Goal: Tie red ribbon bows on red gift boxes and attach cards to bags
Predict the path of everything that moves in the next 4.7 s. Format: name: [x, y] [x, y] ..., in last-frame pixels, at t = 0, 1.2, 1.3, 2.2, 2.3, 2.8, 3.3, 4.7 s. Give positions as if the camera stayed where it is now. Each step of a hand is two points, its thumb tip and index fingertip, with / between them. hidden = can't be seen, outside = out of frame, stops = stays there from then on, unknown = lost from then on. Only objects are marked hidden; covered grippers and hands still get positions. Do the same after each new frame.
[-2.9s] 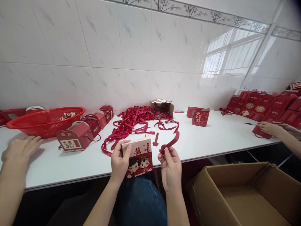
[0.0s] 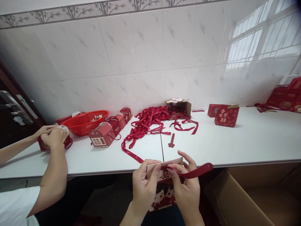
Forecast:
red cartoon couple gift bag: [163, 187] [156, 197] [158, 200] [161, 206] [161, 206] [159, 207] [161, 206] [170, 200]
short red handle strap: [190, 175] [211, 197] [206, 205] [192, 217] [181, 212] [172, 213] [174, 212] [179, 205]
left hand: [159, 166]/[161, 167] [150, 179]/[166, 178] [152, 186]/[169, 179] [163, 192]/[169, 187] [162, 192]/[168, 188] [165, 199]/[169, 196] [163, 196]/[168, 197] [159, 191]/[160, 167]
right hand: [172, 169]/[167, 167] [185, 192]/[180, 191] [175, 198]/[171, 197] [168, 197]/[162, 203] [169, 200]/[160, 203] [171, 203]/[161, 205] [172, 201]/[165, 202] [178, 182]/[171, 180]

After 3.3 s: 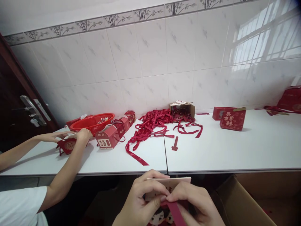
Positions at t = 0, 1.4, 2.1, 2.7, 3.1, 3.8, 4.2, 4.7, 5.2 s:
red cartoon couple gift bag: [164, 207] [172, 202] [180, 177] [174, 180] [182, 183] [178, 184] [177, 182] [175, 183] [171, 193]
short red handle strap: [176, 214] [182, 209] [176, 209] [171, 209] [174, 201] [166, 188] [168, 196] [175, 209] [173, 191]
left hand: [165, 197]/[170, 198] [162, 193]/[162, 168] [178, 185]/[178, 199] [159, 167]/[155, 162] [164, 210]/[182, 222] [169, 184]/[172, 178] [170, 192]/[176, 185] [170, 195]/[181, 193] [162, 188]/[167, 176]
right hand: [175, 202]/[167, 203] [181, 185]/[174, 182] [179, 182]/[184, 181] [180, 192]/[184, 195] [178, 187]/[183, 187] [178, 195]/[182, 197] [178, 193]/[182, 194] [176, 196]/[180, 198] [175, 191]/[178, 187]

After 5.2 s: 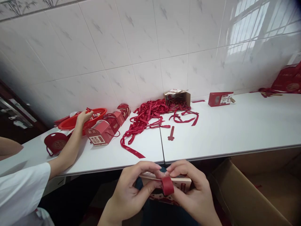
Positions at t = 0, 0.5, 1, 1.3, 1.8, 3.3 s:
red cartoon couple gift bag: [165, 187] [165, 190] [164, 189] [166, 187] [167, 188] [240, 115]
short red handle strap: [167, 185] [171, 197] [170, 191] [170, 190] [171, 191] [259, 116]
left hand: [156, 183]/[159, 171] [163, 195]/[168, 185] [162, 187]/[162, 187] [162, 187]/[161, 187] [162, 187]/[162, 188] [150, 158]/[145, 150]
right hand: [169, 185]/[172, 181] [167, 196]/[166, 193] [166, 190]/[168, 191] [167, 191]/[163, 183] [167, 193]/[163, 189] [208, 153]/[209, 140]

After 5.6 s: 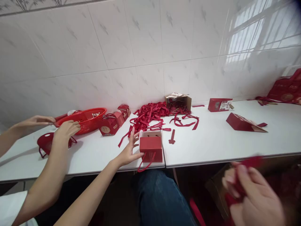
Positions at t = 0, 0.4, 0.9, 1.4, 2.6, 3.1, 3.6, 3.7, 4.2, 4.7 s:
red gift box with cord handle: [151, 147] [158, 141] [164, 146] [167, 150] [166, 155] [169, 158] [168, 154] [167, 154] [169, 159] [171, 163]
long red satin ribbon: [235, 195] [197, 179] [192, 179] [181, 170] [182, 178] [183, 182] [186, 177] [199, 197] [196, 209] [188, 193]
left hand: [143, 151]/[136, 128] [161, 146]/[158, 128] [164, 151]/[163, 133] [168, 163]/[174, 156] [169, 170]/[176, 164] [168, 175]/[180, 170] [163, 169]/[176, 165] [162, 169]/[175, 165] [169, 177]/[177, 173] [172, 184]/[179, 177]
right hand: [237, 178]/[233, 174] [196, 162]/[193, 164] [186, 162]/[184, 176] [180, 160]/[173, 162] [179, 166]/[180, 152] [183, 175]/[176, 171] [193, 178]/[189, 178] [206, 198]/[202, 199] [197, 177]/[194, 167] [184, 165]/[183, 160]

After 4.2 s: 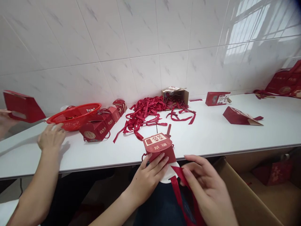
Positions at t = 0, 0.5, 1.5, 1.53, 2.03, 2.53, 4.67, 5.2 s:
red gift box with cord handle: [160, 154] [162, 159] [165, 159] [165, 159] [166, 169] [164, 175] [154, 186] [156, 186]
long red satin ribbon: [183, 207] [178, 190] [180, 196] [180, 196] [182, 210] [186, 213] [170, 188] [165, 187]
left hand: [162, 172]/[170, 167] [165, 178]/[172, 171] [169, 182]/[174, 174] [169, 182]/[174, 174] [162, 182]/[178, 179] [164, 196]/[178, 186] unknown
right hand: [188, 172]/[186, 162] [177, 160]/[176, 155] [175, 162]/[177, 153] [175, 162]/[176, 153] [170, 153]/[173, 151] [167, 153]/[171, 153] [156, 164]/[153, 161] [152, 162]/[155, 168]

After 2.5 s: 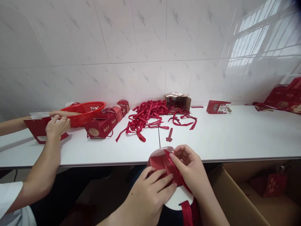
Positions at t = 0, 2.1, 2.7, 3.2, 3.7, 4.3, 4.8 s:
red gift box with cord handle: [167, 175] [158, 183] [160, 183] [164, 180] [164, 177] [162, 181] [158, 181]
long red satin ribbon: [187, 210] [173, 186] [170, 183] [158, 172] [150, 165] [163, 168] [162, 167]
right hand: [171, 153]/[174, 154] [161, 163]/[157, 160] [159, 160]/[161, 166] unknown

